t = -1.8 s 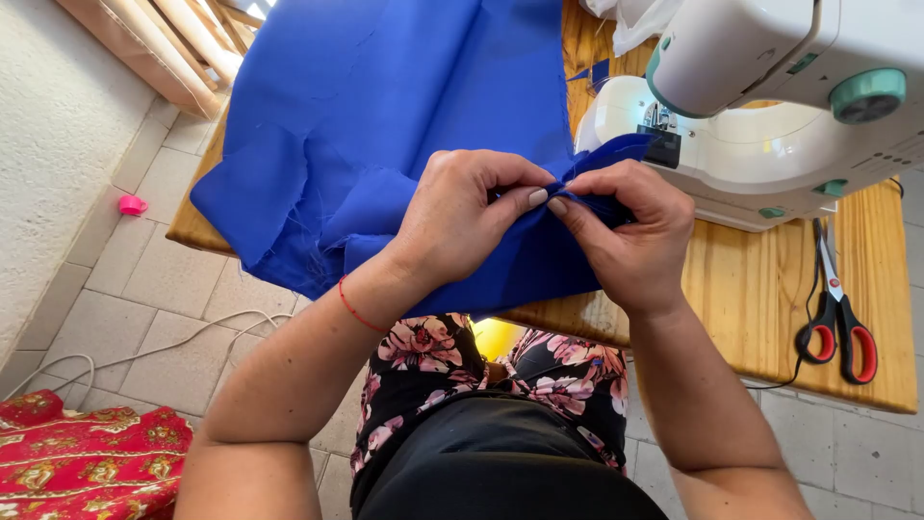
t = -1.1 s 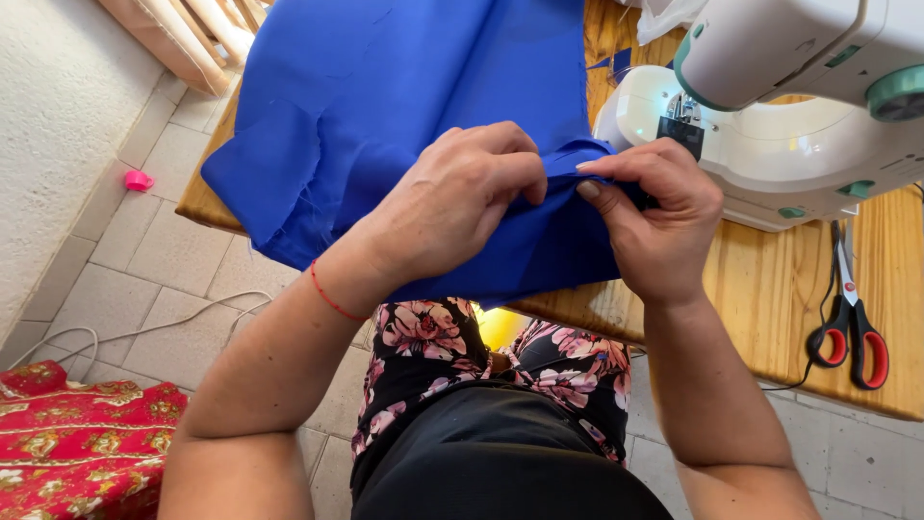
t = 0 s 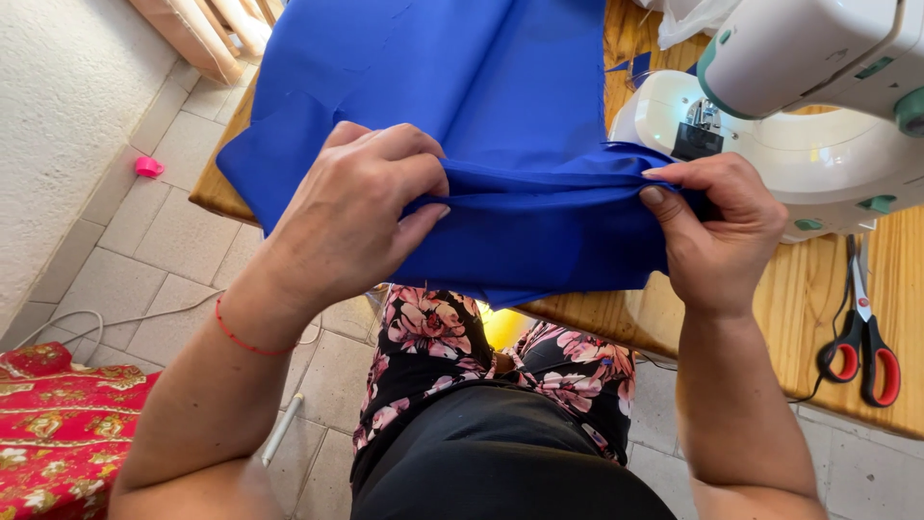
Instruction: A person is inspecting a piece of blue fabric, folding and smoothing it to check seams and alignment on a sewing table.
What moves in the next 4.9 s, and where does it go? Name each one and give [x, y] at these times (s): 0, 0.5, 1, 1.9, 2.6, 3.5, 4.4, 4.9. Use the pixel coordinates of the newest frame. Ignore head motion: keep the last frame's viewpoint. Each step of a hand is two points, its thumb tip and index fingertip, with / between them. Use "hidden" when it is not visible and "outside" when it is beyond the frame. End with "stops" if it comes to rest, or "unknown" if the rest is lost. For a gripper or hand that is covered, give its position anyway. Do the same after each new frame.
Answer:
blue fabric piece (shorts-like panel): [534, 224] [537, 228] [536, 233] [387, 22] [420, 147] [399, 145] [419, 136] [433, 133]
left hand: [442, 207]/[437, 201] [453, 252]/[426, 201] [433, 213]/[412, 223] [345, 78]/[350, 68] [388, 234]/[388, 239] [384, 234]/[381, 244] [385, 215]/[386, 218] [347, 180]/[351, 179]
right hand: [645, 178]/[659, 172] [652, 179]/[663, 176] [648, 181]/[660, 178] [648, 36]/[642, 42] [423, 228]/[411, 215] [387, 234]/[387, 226] [411, 222]/[406, 201] [519, 201]/[518, 179]

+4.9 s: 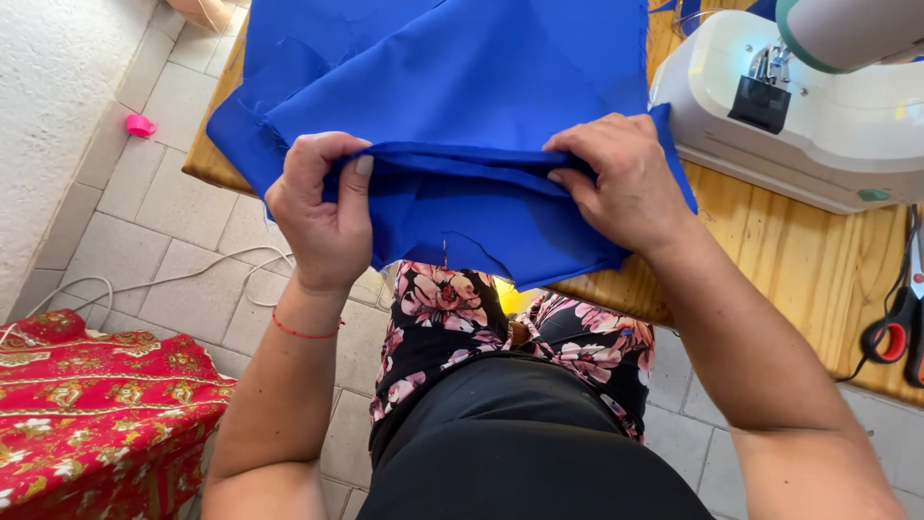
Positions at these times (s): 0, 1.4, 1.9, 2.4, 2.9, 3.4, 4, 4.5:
blue fabric piece (shorts-like panel): [455, 94] [465, 98] [463, 97] [462, 115] [468, 119] [463, 118] [472, 119] [463, 125]
left hand: [359, 152]/[363, 151] [349, 157]/[348, 157] [344, 158]/[345, 160] [358, 184]/[361, 189] [361, 199]/[362, 201] [360, 201]/[361, 205] [382, 237]/[406, 189] [523, 216]/[545, 188]
right hand: [549, 170]/[550, 146] [554, 184]/[569, 173] [555, 182]/[569, 176] [583, 201]/[571, 220] [606, 195]/[586, 222] [553, 226]/[558, 228] [564, 250]/[556, 232] [566, 251]/[557, 231]

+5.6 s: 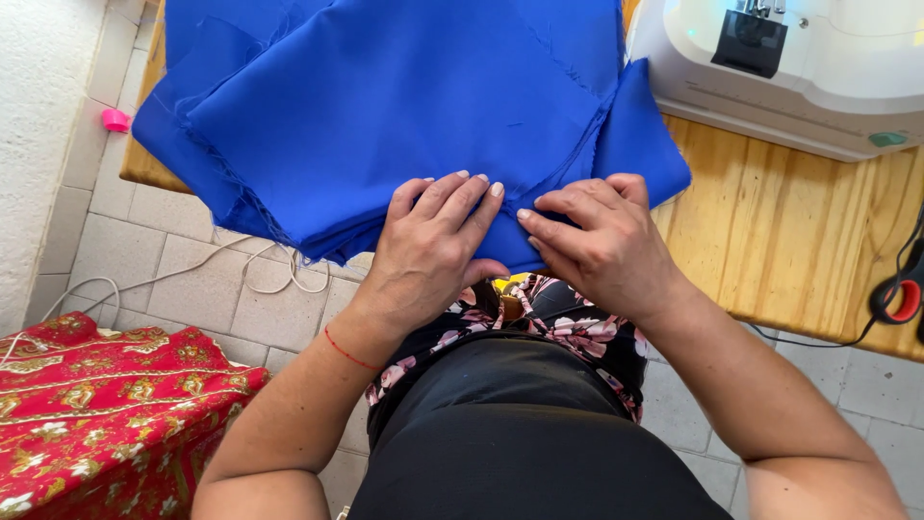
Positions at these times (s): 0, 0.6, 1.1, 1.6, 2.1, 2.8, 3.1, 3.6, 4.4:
blue fabric piece (shorts-like panel): [404, 101] [404, 87] [403, 87] [427, 96] [376, 89] [370, 87] [367, 76] [389, 78] [416, 118]
left hand: [512, 274]/[499, 191] [502, 201]/[502, 182] [494, 191]/[493, 184] unknown
right hand: [531, 232]/[522, 222] [534, 231]/[525, 219] [536, 231]/[527, 221] [529, 234]/[521, 222] [517, 242]/[517, 226] [511, 224]/[521, 220] [504, 220]/[518, 216] [511, 209]/[522, 205] [669, 138]/[674, 137]

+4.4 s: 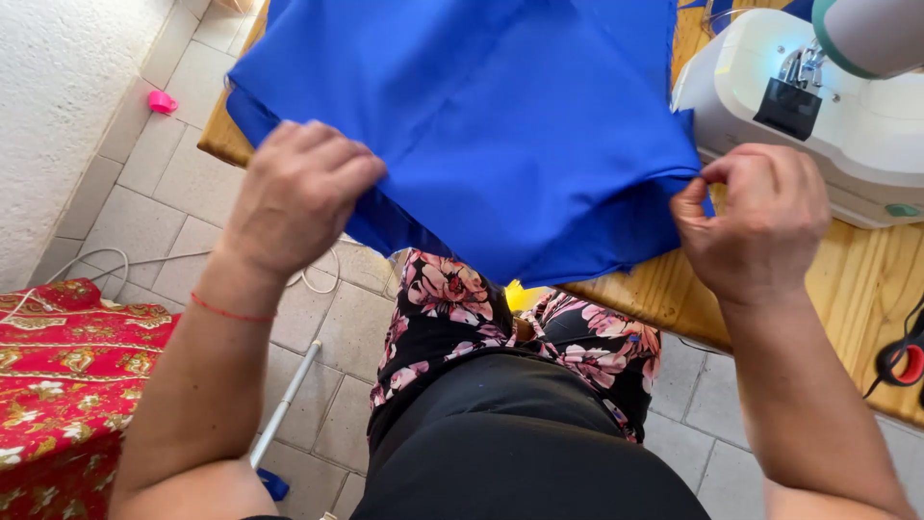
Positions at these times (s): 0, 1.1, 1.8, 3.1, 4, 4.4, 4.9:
blue fabric piece (shorts-like panel): [491, 130] [539, 129] [544, 104] outside [461, 35] [466, 8] [597, 16]
left hand: [367, 159]/[373, 171] [482, 118]/[485, 109] [519, 182]/[527, 164] outside [350, 102]/[361, 101] [342, 94]/[352, 97] [414, 1]/outside
right hand: [712, 180]/[717, 180] [619, 32]/outside [555, 185]/[563, 129] outside [498, 146]/[491, 94] [499, 113]/[492, 106] outside

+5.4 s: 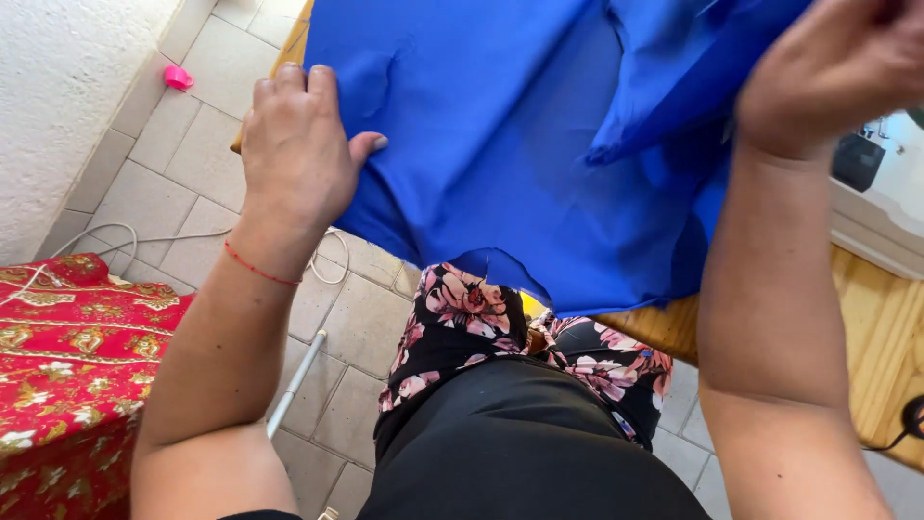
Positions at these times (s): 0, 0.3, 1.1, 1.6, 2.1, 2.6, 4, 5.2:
blue fabric piece (shorts-like panel): [692, 60] [719, 75] [622, 116] [630, 112] [668, 42] [676, 30] [723, 19] [713, 29]
blue fabric top with sleeves: [498, 144] [469, 127] [460, 162] [464, 142] [464, 105] [469, 87] [452, 88] [452, 88]
left hand: [378, 138]/[326, 89] [283, 106]/[272, 102] [447, 252]/[437, 206] [485, 256]/[516, 244] [498, 237]/[500, 245] [487, 230]/[497, 238] [625, 72]/[628, 68] [643, 71]/[652, 62]

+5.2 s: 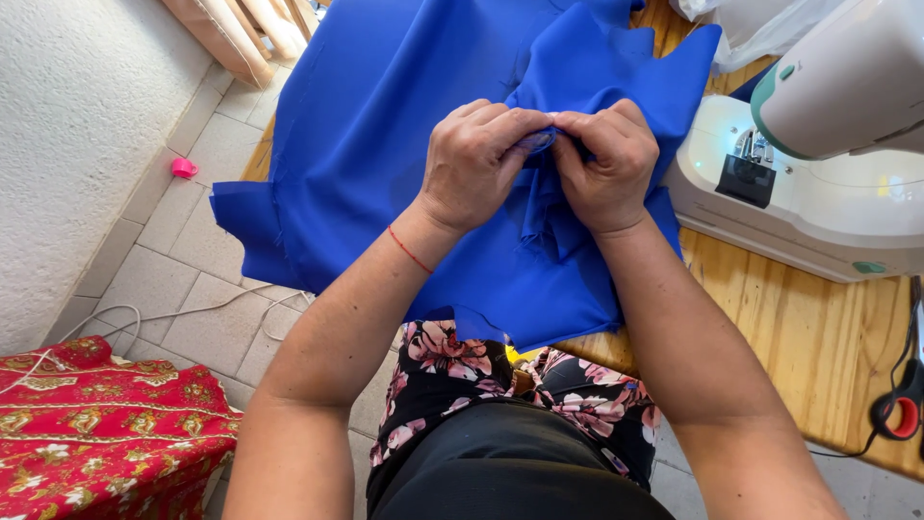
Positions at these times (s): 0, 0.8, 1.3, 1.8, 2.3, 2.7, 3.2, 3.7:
blue fabric piece (shorts-like panel): [592, 94] [563, 139] [655, 216] [680, 257] [652, 263] [639, 273] [643, 244] [787, 152]
blue fabric top with sleeves: [390, 159] [390, 159] [390, 159] [424, 217] [437, 195] [409, 185] [337, 139] [370, 170]
left hand: [542, 131]/[549, 123] [538, 194]/[520, 126] [279, 285]/[183, 241] [245, 276]/[235, 280] [300, 294]/[308, 296] [190, 267]/[221, 234] [106, 173]/[168, 100] outside
right hand: [556, 121]/[555, 121] [573, 121]/[554, 110] [744, 228]/[723, 229] [763, 342]/[750, 340] [650, 388]/[637, 385] [612, 369]/[605, 380] [688, 294]/[665, 275] [767, 236]/[755, 219]

